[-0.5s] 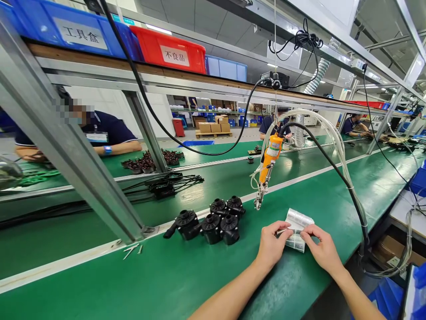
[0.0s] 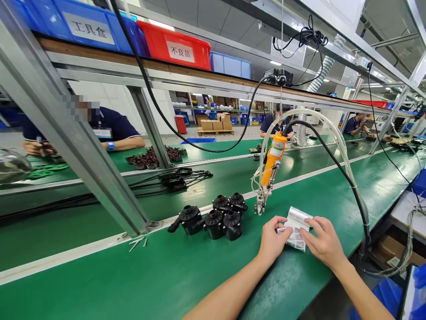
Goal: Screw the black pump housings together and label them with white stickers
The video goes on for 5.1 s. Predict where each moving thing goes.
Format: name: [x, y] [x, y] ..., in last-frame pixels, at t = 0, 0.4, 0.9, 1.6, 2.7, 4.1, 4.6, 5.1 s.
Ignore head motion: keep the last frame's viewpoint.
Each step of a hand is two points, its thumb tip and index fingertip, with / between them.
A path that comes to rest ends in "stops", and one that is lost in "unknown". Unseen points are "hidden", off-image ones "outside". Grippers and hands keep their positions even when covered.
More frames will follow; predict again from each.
black pump housing: [232, 226] [232, 226] [232, 226] [232, 226] [247, 265] [240, 298] [236, 297] [236, 297]
black pump housing: [214, 224] [214, 224] [214, 224] [214, 224] [214, 224] [216, 231] [233, 243] [233, 242]
small white sticker: hidden [303, 206] [312, 202] [309, 196] [261, 216] [247, 239] [246, 217] [240, 217]
small white sticker: hidden hidden hidden hidden hidden hidden [242, 248] [232, 248]
left hand: [292, 229]/[288, 223] [292, 224]/[288, 217] [291, 224]/[289, 215] [297, 231]/[293, 214] [248, 239]/[252, 237] [219, 218]/[226, 210] [239, 219]/[233, 228] [235, 217]/[230, 224]
right hand: [307, 237]/[299, 233] [302, 228]/[305, 210] [304, 226]/[312, 208] [300, 225]/[311, 201] [257, 257]/[264, 222] outside/[248, 264] [245, 242]/[250, 222] [234, 241]/[244, 220]

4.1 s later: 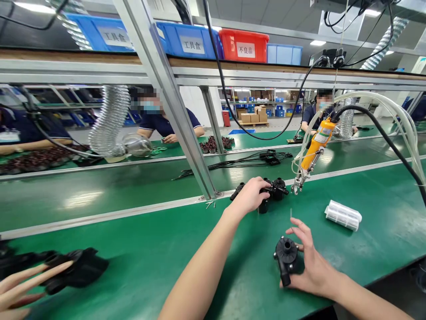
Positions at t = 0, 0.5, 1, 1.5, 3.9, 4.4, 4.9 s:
black pump housing: [263, 203] [276, 216] [275, 215] [275, 215] [284, 226] stops
black pump housing: [279, 188] [279, 188] [279, 188] [279, 188] hidden hidden [283, 202]
small white sticker: [291, 213] [289, 196] [283, 195] [285, 193] [285, 207] stops
small white sticker: hidden [285, 220] [276, 219] [276, 218] hidden hidden hidden
left hand: [266, 193]/[271, 188] [281, 197]/[277, 203] [278, 195]/[273, 200] [277, 195]/[274, 200] unknown
right hand: [285, 283]/[294, 232] [289, 216]/[291, 201] [280, 213]/[285, 199] [279, 214]/[288, 197] [289, 205]/[290, 212] [287, 205]/[288, 211] [285, 207]/[291, 205]

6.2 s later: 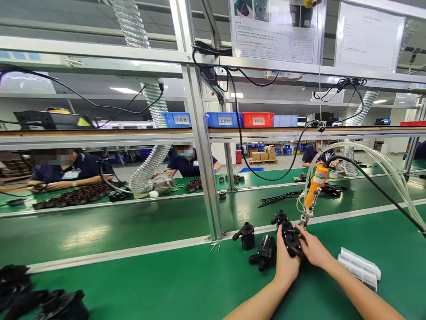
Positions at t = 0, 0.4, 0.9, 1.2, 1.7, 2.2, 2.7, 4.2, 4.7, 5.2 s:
orange electric screwdriver: [316, 185] [316, 183] [319, 182] [322, 182] [330, 181] [312, 182] [306, 182] [321, 180] [319, 180] [302, 185]
black pump housing: [289, 232] [278, 205] hidden hidden hidden hidden hidden hidden hidden hidden
black pump housing: hidden hidden outside outside [267, 285] [290, 266] [290, 266] [291, 264] [290, 264] [292, 267]
left hand: [304, 254]/[282, 226] [285, 214]/[274, 204] [203, 291]/[208, 287] [110, 286]/[104, 278] [270, 284]/[268, 268] [299, 263]/[297, 257] [299, 264]/[297, 254] [299, 272]/[293, 255] [298, 270]/[292, 254] [299, 272]/[290, 256]
right hand: [300, 242]/[294, 229] [313, 198]/[321, 191] unknown

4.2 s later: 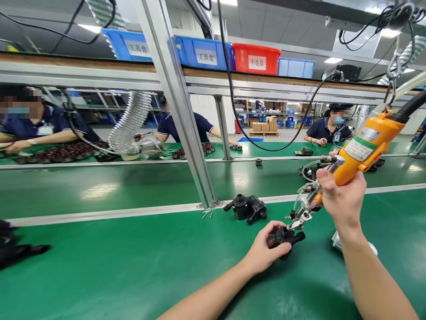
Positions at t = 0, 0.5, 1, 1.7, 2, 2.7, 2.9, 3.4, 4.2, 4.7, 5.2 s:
orange electric screwdriver: [359, 150] [357, 150] [326, 157] [359, 151] [358, 151] [321, 155] [330, 157] [381, 145] [318, 157] [409, 154] [414, 146]
black pump housing: [283, 241] [282, 241] [284, 243] [281, 238] [282, 240] [282, 241] [282, 242] [282, 238] [282, 240] [277, 207] [277, 207]
black pump housing: hidden hidden hidden hidden hidden hidden hidden hidden hidden [13, 304] [47, 297]
left hand: [291, 249]/[286, 231] [290, 247]/[285, 230] [290, 248]/[282, 231] [288, 242]/[274, 225] [288, 239]/[282, 215] [288, 241]/[283, 218] [286, 239]/[278, 222] [285, 233]/[275, 226] [287, 236]/[283, 227] [264, 220]/[269, 212] [81, 260]/[77, 265]
right hand: [315, 170]/[329, 158] [312, 171]/[326, 163] [288, 177]/[308, 173] [315, 170]/[332, 161] [313, 172]/[326, 162] [285, 179]/[304, 171] [300, 171]/[316, 168] [334, 165]/[345, 166] [283, 182]/[304, 175] [345, 165]/[362, 160] [358, 160]/[363, 169]

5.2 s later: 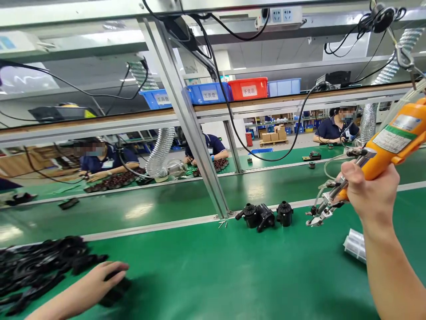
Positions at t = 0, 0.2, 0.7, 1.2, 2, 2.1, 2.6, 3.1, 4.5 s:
orange electric screwdriver: [389, 144] [376, 148] [348, 153] [342, 156] [316, 162] [313, 164] [361, 154] [338, 157] [340, 156]
black pump housing: [114, 286] [179, 270] [288, 245] [288, 245] [287, 246] [287, 246] [286, 246] [288, 244] [292, 246]
left hand: [133, 262]/[130, 267] [188, 258]/[191, 248] [300, 243]/[297, 236] [300, 243]/[296, 238] [300, 243]/[299, 233] [300, 242]/[299, 235] [295, 248]/[289, 233] [300, 248]/[294, 232] [298, 247]/[293, 225]
right hand: [339, 162]/[350, 170] [329, 168]/[341, 173] [307, 179]/[322, 168] [303, 179]/[318, 170] [283, 188]/[303, 180] [282, 189]/[302, 182] [313, 175]/[332, 166] [299, 181]/[316, 172] [301, 179]/[317, 170]

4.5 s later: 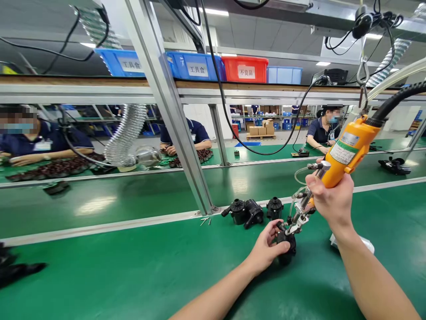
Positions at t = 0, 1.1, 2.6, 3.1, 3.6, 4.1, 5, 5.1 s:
orange electric screwdriver: [345, 154] [407, 151] [338, 149] [337, 151] [337, 152] [356, 152] [327, 159] [345, 157]
black pump housing: [285, 245] [286, 242] hidden hidden hidden [283, 220] stops
black pump housing: hidden hidden hidden hidden [281, 240] [284, 247] [286, 251] [286, 252]
right hand: [304, 175]/[318, 167] [360, 164]/[367, 169] [301, 168]/[322, 159] unknown

